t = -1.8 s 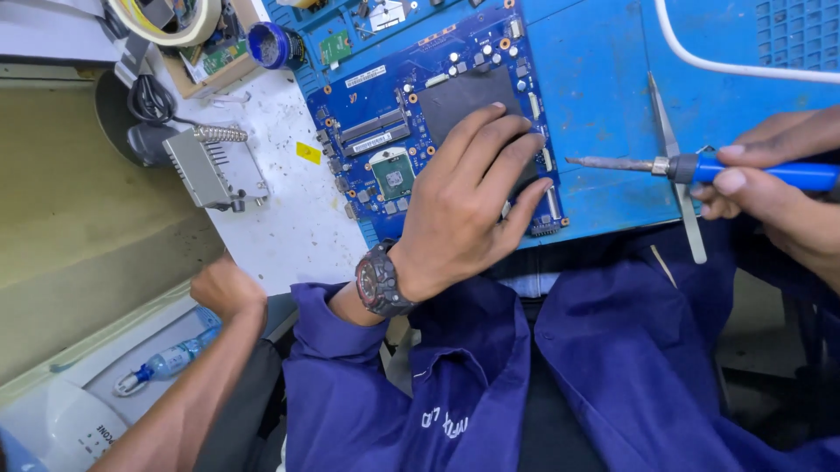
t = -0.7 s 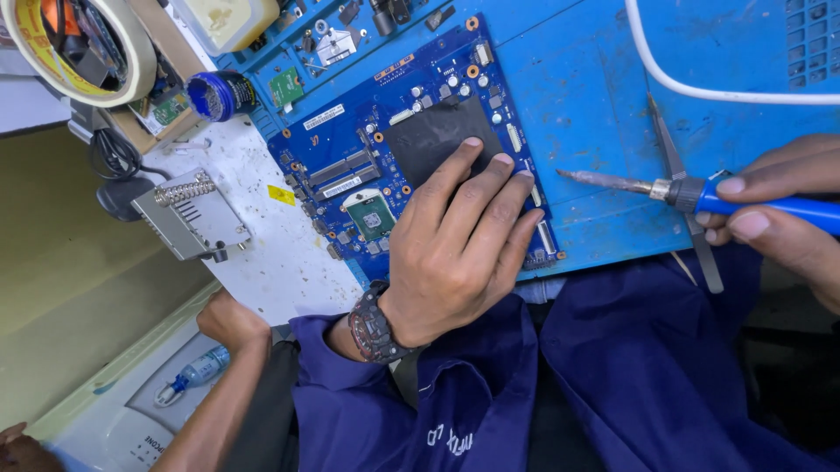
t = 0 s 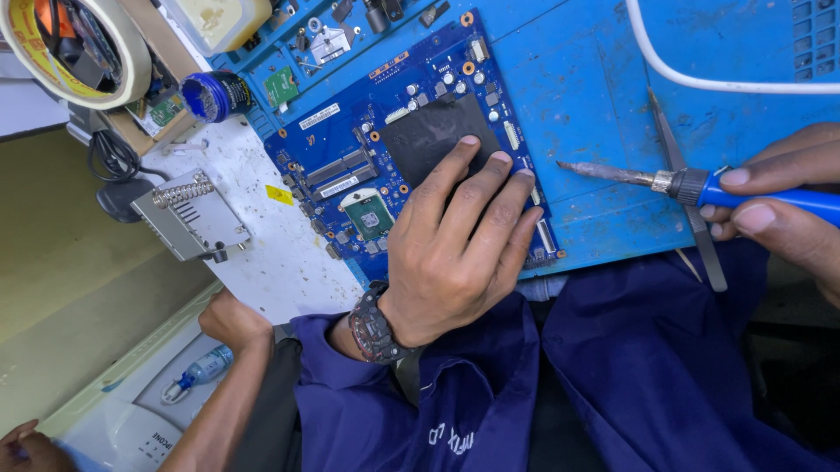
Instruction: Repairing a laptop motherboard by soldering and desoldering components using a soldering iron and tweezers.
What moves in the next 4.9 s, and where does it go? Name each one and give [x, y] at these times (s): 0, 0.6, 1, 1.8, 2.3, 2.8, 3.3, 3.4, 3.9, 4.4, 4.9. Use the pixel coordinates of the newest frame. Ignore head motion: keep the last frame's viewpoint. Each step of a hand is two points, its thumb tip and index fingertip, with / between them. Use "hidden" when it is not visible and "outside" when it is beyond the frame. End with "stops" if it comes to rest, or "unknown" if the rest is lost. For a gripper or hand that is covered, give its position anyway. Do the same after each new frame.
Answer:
blue-handled soldering iron: [688, 186] [686, 186] [691, 187] [689, 192] [689, 194] [688, 195] [687, 195] [687, 196] [677, 200] [694, 193] [689, 214]
right hand: [743, 216]/[722, 174] [742, 215]/[721, 175] [742, 214]/[724, 177] [746, 220]/[722, 181] [746, 223]/[718, 185] [745, 223]/[718, 184] [745, 220]/[718, 185] [745, 221]/[717, 187] [739, 227]/[706, 191] [754, 220]/[724, 185] [749, 244]/[719, 201]

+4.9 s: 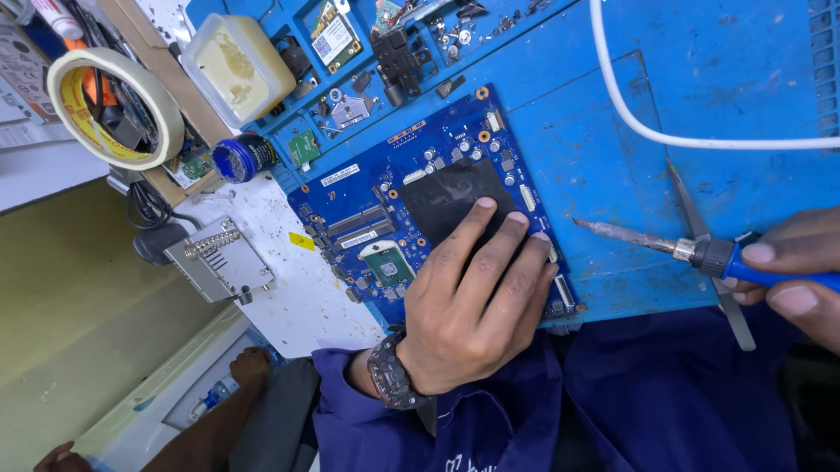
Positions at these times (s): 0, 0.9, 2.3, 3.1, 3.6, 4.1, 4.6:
blue-handled soldering iron: [711, 256] [705, 255] [673, 275] [682, 271] hidden hidden [720, 244]
right hand: [776, 291]/[743, 244] [769, 291]/[731, 246] [733, 318]/[691, 269] [744, 311]/[705, 266] unknown

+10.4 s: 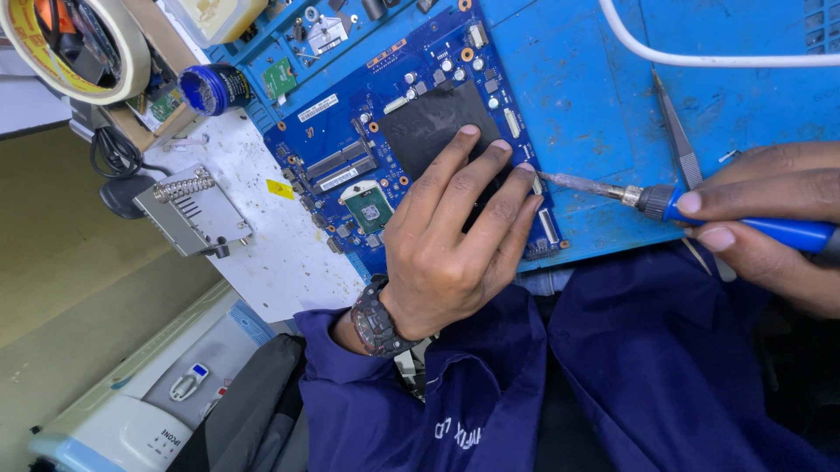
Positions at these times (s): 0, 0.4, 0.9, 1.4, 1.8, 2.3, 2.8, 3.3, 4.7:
right hand: [714, 237]/[680, 196] [710, 236]/[677, 198] [710, 238]/[681, 199] [709, 237]/[681, 200] [705, 238]/[676, 204] [711, 238]/[680, 202] [714, 241]/[685, 199] [718, 242]/[684, 201] [716, 247]/[677, 215]

